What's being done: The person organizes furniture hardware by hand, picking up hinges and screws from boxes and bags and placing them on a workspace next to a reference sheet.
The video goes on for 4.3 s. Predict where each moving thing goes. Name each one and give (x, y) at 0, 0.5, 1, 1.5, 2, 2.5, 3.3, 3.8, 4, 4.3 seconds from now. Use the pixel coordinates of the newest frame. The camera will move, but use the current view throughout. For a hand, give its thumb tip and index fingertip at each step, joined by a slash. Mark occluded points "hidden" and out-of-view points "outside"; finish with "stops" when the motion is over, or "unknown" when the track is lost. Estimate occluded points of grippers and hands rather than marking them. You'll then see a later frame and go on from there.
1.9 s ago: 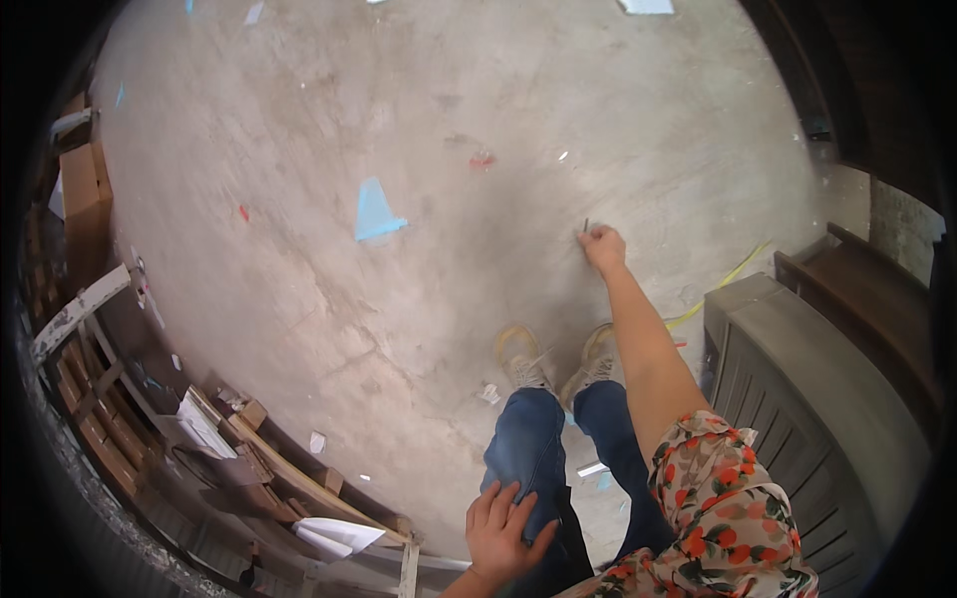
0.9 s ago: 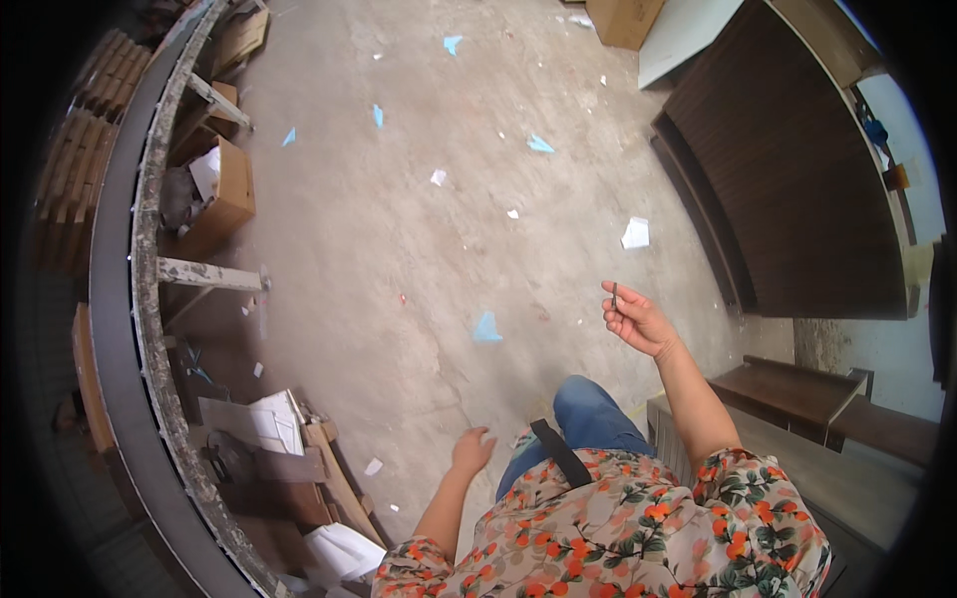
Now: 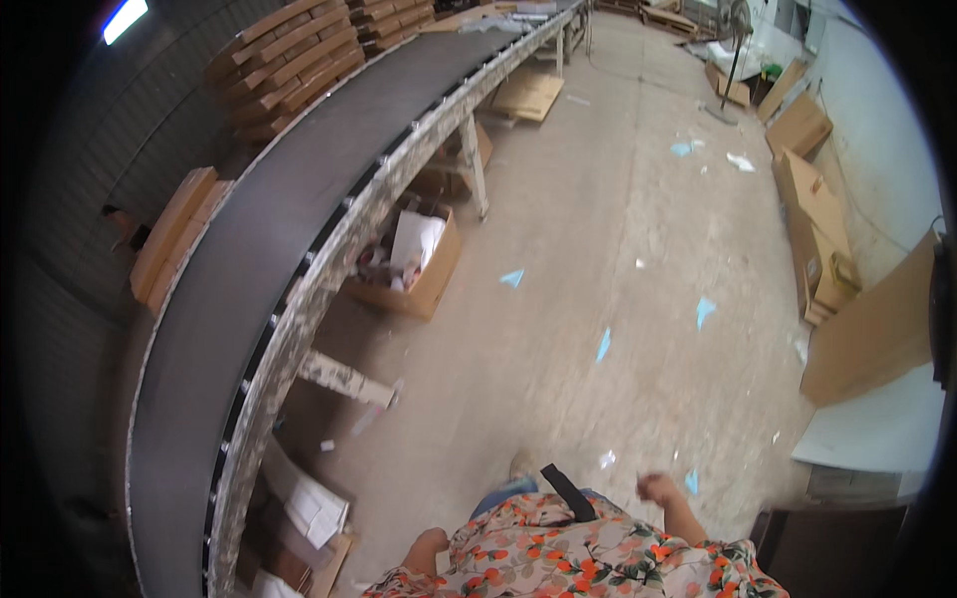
small black screw: hidden hidden hidden hidden (625, 50) (609, 22) (584, 11) (560, 13) stops
left hand: (453, 543)/(443, 539) (493, 285)/(487, 290) (504, 226)/(495, 233) (576, 99)/(574, 102) (560, 82)/(556, 86) (583, 35)/(582, 36) (569, 14)/(567, 14) (556, 14)/(555, 15) stops
right hand: (639, 484)/(638, 485) (666, 338)/(673, 342) (645, 185)/(647, 189) (660, 148)/(660, 146) (622, 41)/(624, 41) (608, 15)/(610, 14) (582, 5)/(582, 4) (560, 9)/(559, 8) (554, 12)/(553, 12) (553, 13)/(553, 14)

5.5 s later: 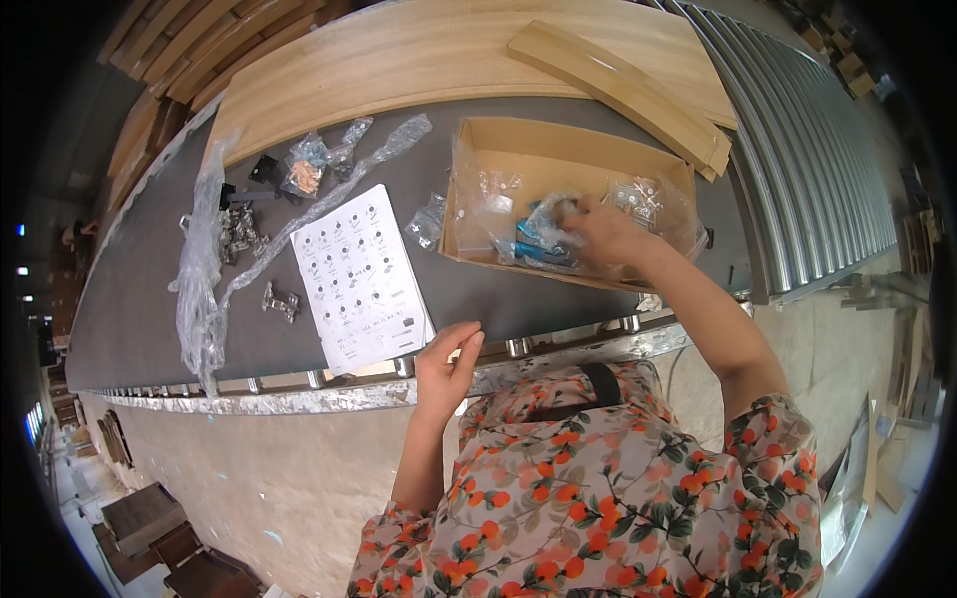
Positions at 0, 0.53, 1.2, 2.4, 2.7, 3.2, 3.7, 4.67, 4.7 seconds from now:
bunch of blue and grey push latches: (538, 233) (538, 233) (538, 233) (559, 217) (553, 230) (565, 231) (566, 237) (603, 202) (602, 201)
crumpled clear plastic bag: (556, 224) (573, 231) (622, 190) (633, 200) (633, 200) (633, 200) (633, 200) hidden hidden
left hand: (477, 337)/(475, 326) (510, 305)/(505, 292) (507, 326)/(500, 318) (486, 561)/(532, 511) (367, 333)/(358, 320) (346, 313)/(330, 301) (348, 296)/(333, 282) stops
right hand: (580, 244)/(571, 226) (608, 246)/(572, 203) (624, 230)/(613, 222) (564, 234)/(564, 198) (567, 245)/(569, 208) (577, 241)/(575, 219) (577, 245)/(575, 220) (612, 174)/(602, 181) (612, 175)/(601, 182)

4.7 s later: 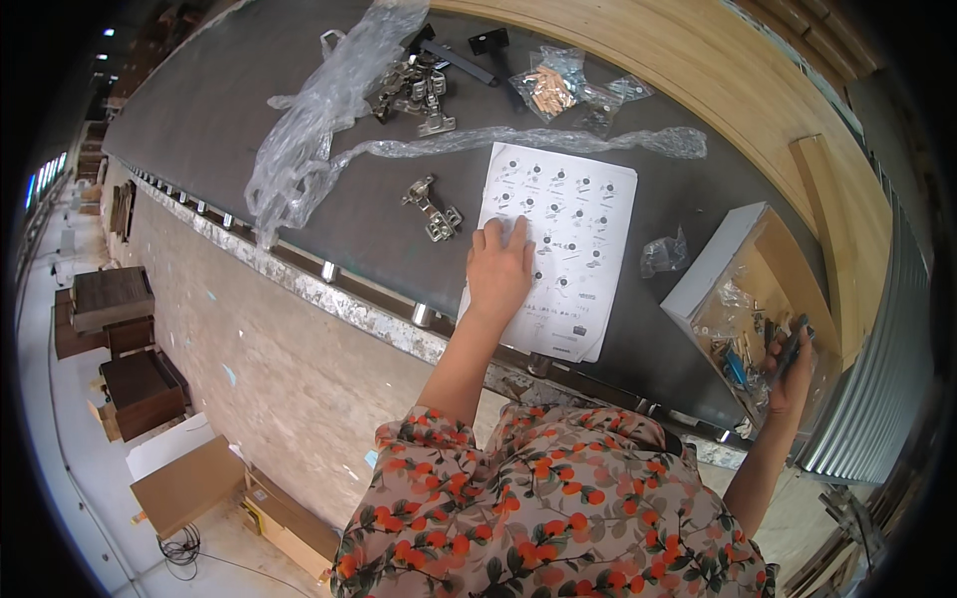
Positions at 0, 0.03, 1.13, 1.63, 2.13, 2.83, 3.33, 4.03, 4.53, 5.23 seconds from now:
bunch of blue and grey push latches: (787, 348) (787, 348) (781, 346) (780, 343) (781, 347) (780, 342) (779, 348) (786, 373) (786, 327) (793, 343)
left hand: (530, 248)/(522, 222) (530, 248)/(522, 222) (531, 255)/(535, 230) (529, 259)/(540, 239) (529, 259)/(540, 239) (529, 260)/(540, 238) (531, 263)/(541, 236) (547, 257)/(553, 232) (543, 255)/(549, 228) (541, 253)/(543, 227)
right hand: (804, 331)/(790, 323) (804, 332)/(790, 324) (792, 338)/(780, 335) (790, 336)/(779, 331) (786, 341)/(783, 336) (784, 340)/(780, 336) (785, 346)/(780, 338) (797, 373)/(787, 357) (795, 329)/(783, 316) (805, 339)/(796, 329)

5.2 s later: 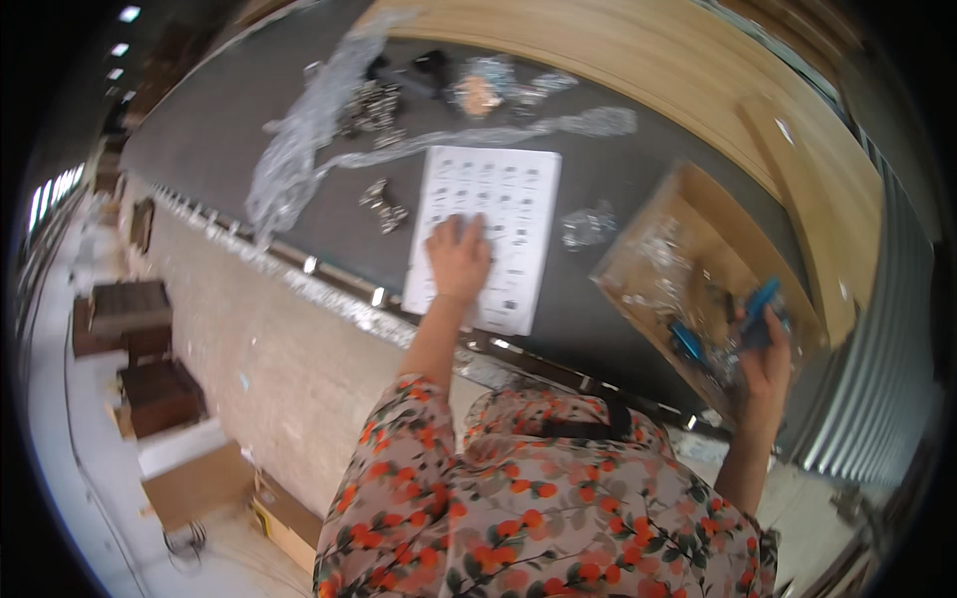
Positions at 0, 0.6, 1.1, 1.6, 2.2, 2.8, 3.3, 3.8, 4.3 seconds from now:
bunch of blue and grey push latches: (757, 311) (789, 342) (826, 352) (840, 414) (832, 407) (835, 417) (801, 392) (790, 405) (788, 404)
clear zip bag: hidden (730, 378) (730, 378) (721, 370) (728, 242) (756, 252) stops
clear zip bag: hidden hidden hidden (765, 388) (765, 388) (766, 397) (786, 340) (731, 369) (746, 378)
clear plastic bag with white label: (655, 262) (655, 262) (674, 256) (715, 277) stops
single blue push latch: (686, 341) (686, 341) (686, 341) (686, 341) (686, 303) stops
left hand: (482, 242)/(480, 218) (476, 228)/(469, 213) (678, 265)/(696, 255) (712, 342)/(719, 319) (709, 243)/(700, 228) (778, 384)/(792, 384) (755, 326)/(765, 324) (704, 422)/(708, 422) (712, 378)/(723, 380)
right hand: (770, 304)/(760, 296) (793, 342)/(791, 339) (829, 355)/(824, 353) (843, 416)/(834, 404) (834, 410)/(830, 401) (837, 420)/(832, 412) (803, 394)/(797, 374) (791, 407)/(788, 382) (787, 410)/(782, 390)

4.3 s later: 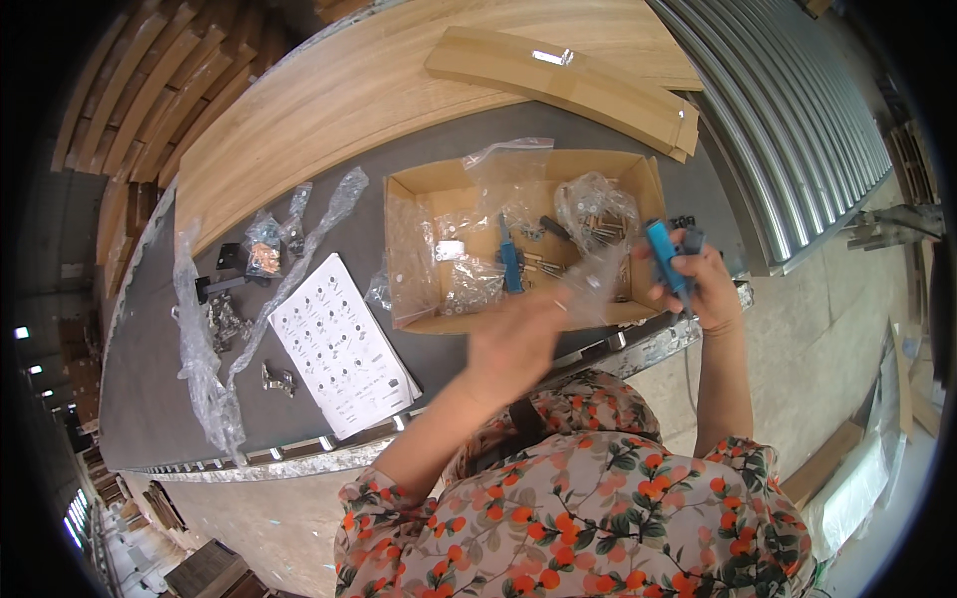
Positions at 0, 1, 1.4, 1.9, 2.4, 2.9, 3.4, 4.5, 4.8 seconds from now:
bunch of blue and grey push latches: (668, 260) (696, 229) (693, 239) (670, 233) (559, 267) (570, 268) stops
crumpled clear plastic bag: (595, 211) (595, 211) (595, 211) (595, 211) (595, 211) (578, 209) (566, 228) stops
clear zip bag: (591, 284) (481, 284) (481, 284) (588, 294) (572, 297) (572, 297) (572, 297) hidden hidden
clear plastic bag with white label: (441, 262) (428, 244) (441, 258) (447, 261) (465, 246) (459, 250) (459, 250) (457, 234) (444, 241)
left hand: (553, 316)/(558, 312) (492, 199)/(472, 186) (466, 235)/(442, 219) (589, 277)/(586, 250) (470, 238)/(467, 224) (394, 263)/(391, 248) (389, 381)/(386, 367) (410, 334)/(411, 323) (390, 340)/(392, 327)
right hand: (680, 262)/(660, 249) (706, 226)/(689, 211) (703, 232)/(685, 221) (683, 228)/(665, 216) (576, 274)/(571, 251) (565, 205)/(577, 180) (543, 164)/(559, 145) (410, 232)/(423, 242) (463, 235)/(457, 235)

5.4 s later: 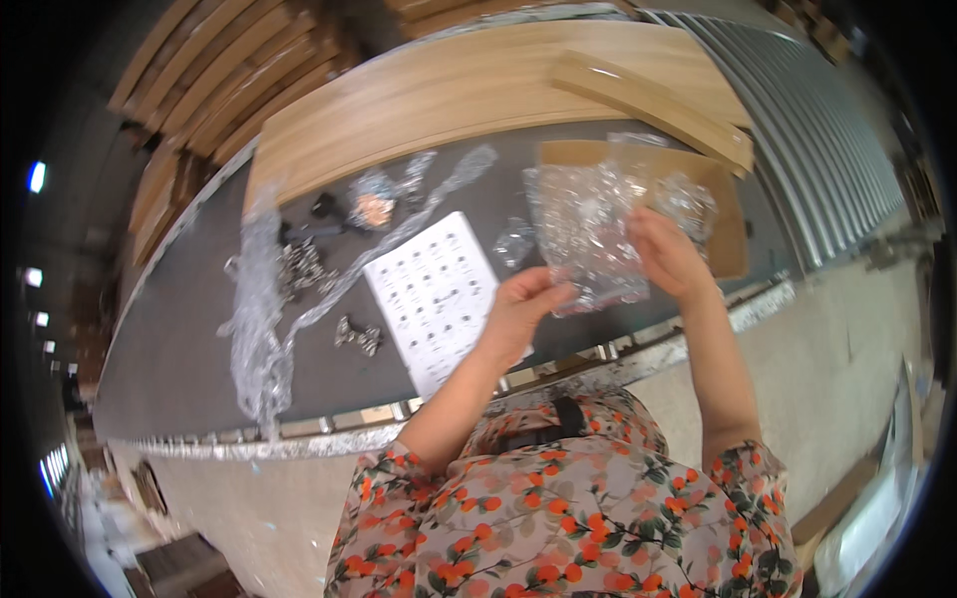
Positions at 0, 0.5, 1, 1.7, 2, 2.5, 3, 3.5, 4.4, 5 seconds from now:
clear zip bag: (634, 152) (634, 152) (634, 152) (643, 161) (638, 159) (653, 172) (556, 273) (457, 390) (451, 402) (447, 415)
clear plastic bag with white label: (586, 236) (629, 209) (622, 214) (600, 213) stops
left hand: (564, 288)/(570, 275) (571, 341)/(569, 338) (455, 354)/(453, 351) (480, 333)/(479, 332) (486, 330)/(486, 328) (488, 359)/(489, 357) (510, 335)/(504, 298) (441, 381)/(458, 384) (426, 412)/(434, 410) (491, 392)/(464, 371)
right hand: (638, 224)/(627, 221) (663, 235)/(663, 238) (653, 216)/(661, 220) (662, 146)/(666, 132) (657, 146)/(656, 127) (699, 129)/(698, 122) (635, 216)/(638, 231) (524, 361)/(526, 366) (494, 371)/(497, 380) (487, 387)/(487, 383)

